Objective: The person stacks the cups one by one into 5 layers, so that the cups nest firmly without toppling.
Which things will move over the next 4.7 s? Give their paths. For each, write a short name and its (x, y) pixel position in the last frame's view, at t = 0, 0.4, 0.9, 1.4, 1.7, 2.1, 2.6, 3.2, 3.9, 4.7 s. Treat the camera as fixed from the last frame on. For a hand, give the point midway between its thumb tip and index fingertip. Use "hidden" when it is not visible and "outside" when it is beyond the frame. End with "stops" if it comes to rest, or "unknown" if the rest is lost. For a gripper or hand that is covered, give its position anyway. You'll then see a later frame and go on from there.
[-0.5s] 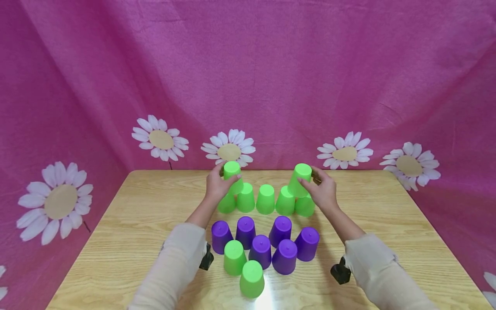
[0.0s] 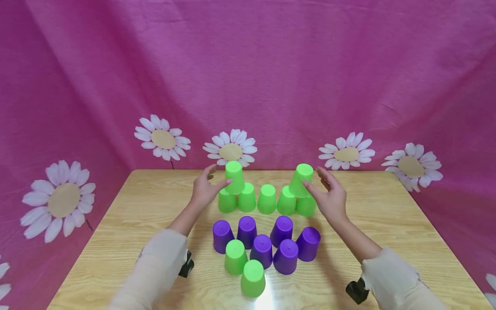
left hand: (227, 171) (219, 175) (221, 184) (226, 198) (233, 213) (240, 231) (241, 240) (240, 245) (240, 249) (241, 250)
right hand: (311, 174) (308, 187) (300, 198) (294, 213) (287, 227) (276, 248) (267, 262) (261, 266) stops

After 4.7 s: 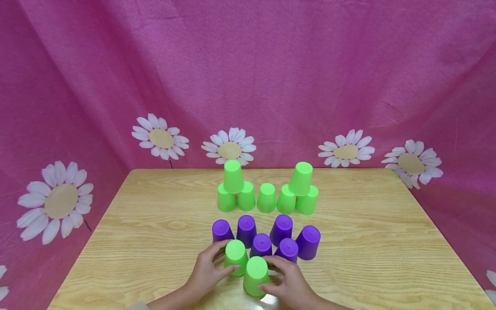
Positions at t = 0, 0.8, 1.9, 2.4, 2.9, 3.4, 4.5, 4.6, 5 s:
green plastic cup: (236, 257) (236, 244) (232, 215) (238, 202) (247, 192) (250, 188) (255, 180) stops
green plastic cup: (257, 276) (265, 260) (282, 209) (284, 194) (280, 188) (279, 186) (280, 183) stops
left hand: (241, 249) (239, 237) (235, 209) (241, 197) (249, 187) (254, 182) (259, 175) (258, 175) (257, 171)
right hand: (259, 268) (271, 253) (289, 205) (290, 193) (285, 186) (283, 183) (283, 179) stops

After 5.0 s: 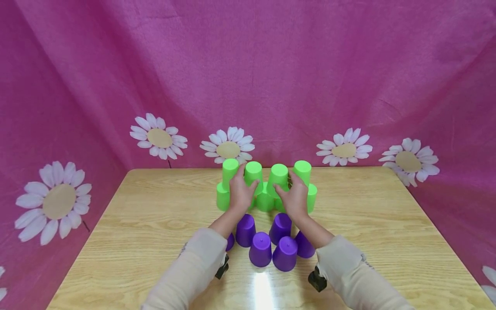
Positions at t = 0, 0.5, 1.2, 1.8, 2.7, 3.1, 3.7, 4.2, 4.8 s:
purple plastic cup: (229, 242) (229, 242) (229, 242) (229, 242) (229, 242) (229, 242) (229, 242) (220, 233) (221, 234)
left hand: (256, 170) (256, 169) (256, 169) (250, 176) (237, 198) (233, 208) (230, 218) (228, 222) (227, 226)
right hand: (282, 176) (283, 175) (284, 175) (289, 182) (299, 205) (303, 215) (305, 224) (306, 227) (306, 235)

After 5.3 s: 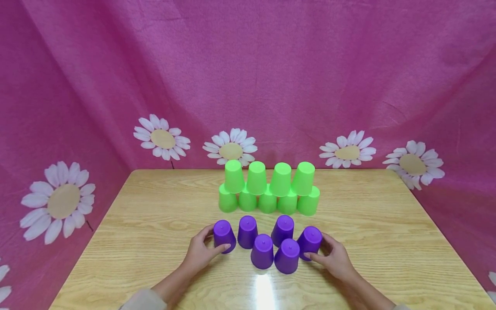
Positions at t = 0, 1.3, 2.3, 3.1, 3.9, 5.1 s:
purple plastic cup: (224, 236) (222, 234) (217, 217) (217, 200) (221, 179) (233, 160)
purple plastic cup: (310, 243) (313, 237) (315, 219) (313, 200) (296, 178) (278, 160)
left hand: (228, 230) (225, 232) (221, 215) (221, 201) (224, 181) (236, 161)
right hand: (309, 239) (314, 235) (316, 218) (313, 201) (297, 179) (279, 161)

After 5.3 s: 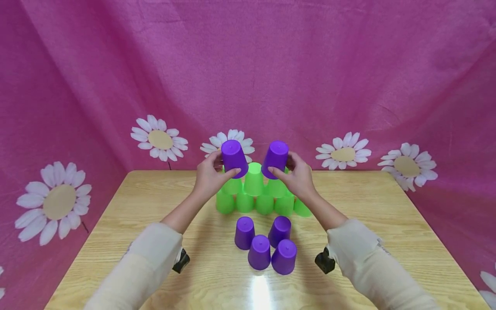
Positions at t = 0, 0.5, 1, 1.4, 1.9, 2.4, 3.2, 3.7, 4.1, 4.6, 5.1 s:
left hand: (236, 160) (242, 155) (244, 154) (244, 155) (242, 154) (232, 153) (222, 171) (226, 187) (229, 196) (236, 211) (242, 219)
right hand: (278, 161) (275, 157) (274, 157) (274, 156) (275, 155) (287, 155) (292, 178) (292, 194) (288, 206) (288, 215) (285, 222)

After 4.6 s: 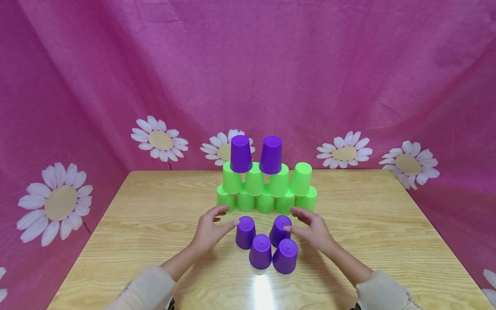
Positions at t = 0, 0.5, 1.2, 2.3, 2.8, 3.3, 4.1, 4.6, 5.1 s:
purple plastic cup: (246, 232) (246, 232) (246, 233) (246, 232) (244, 230) (243, 228) (239, 224) (236, 217) (236, 212)
purple plastic cup: (281, 230) (281, 230) (281, 230) (284, 225) (290, 221) (295, 210) (301, 196) (302, 185) (304, 168)
left hand: (237, 211) (243, 219) (247, 226) (249, 229) (247, 227) (245, 225) (242, 221) (240, 215) (239, 210)
right hand: (290, 215) (287, 222) (287, 227) (287, 224) (293, 218) (298, 210) (303, 197) (305, 187) (306, 171)

